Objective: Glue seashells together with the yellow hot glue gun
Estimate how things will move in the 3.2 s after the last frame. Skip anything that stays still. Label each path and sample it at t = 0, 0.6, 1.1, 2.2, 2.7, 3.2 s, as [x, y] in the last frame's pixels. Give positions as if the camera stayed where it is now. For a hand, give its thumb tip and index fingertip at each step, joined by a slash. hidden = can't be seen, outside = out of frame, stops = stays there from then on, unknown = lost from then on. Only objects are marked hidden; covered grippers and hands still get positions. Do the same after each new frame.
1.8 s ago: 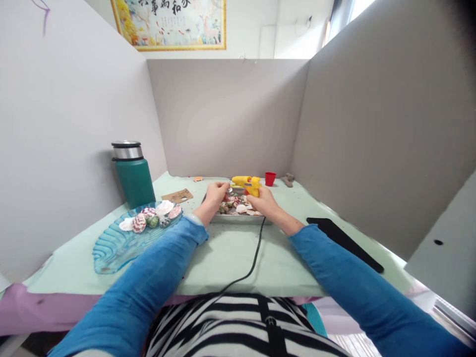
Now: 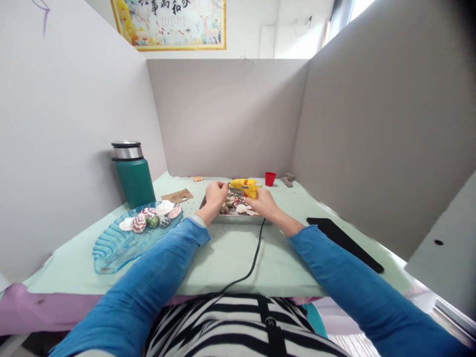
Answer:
yellow hot glue gun: [245, 185] [247, 184] [249, 183] [250, 184] [251, 183] [240, 204]
left hand: [227, 186]/[229, 191] [234, 184]/[231, 186] [230, 183]/[228, 182] [231, 183]/[229, 183] [230, 183]/[227, 183] [232, 178]/[228, 181]

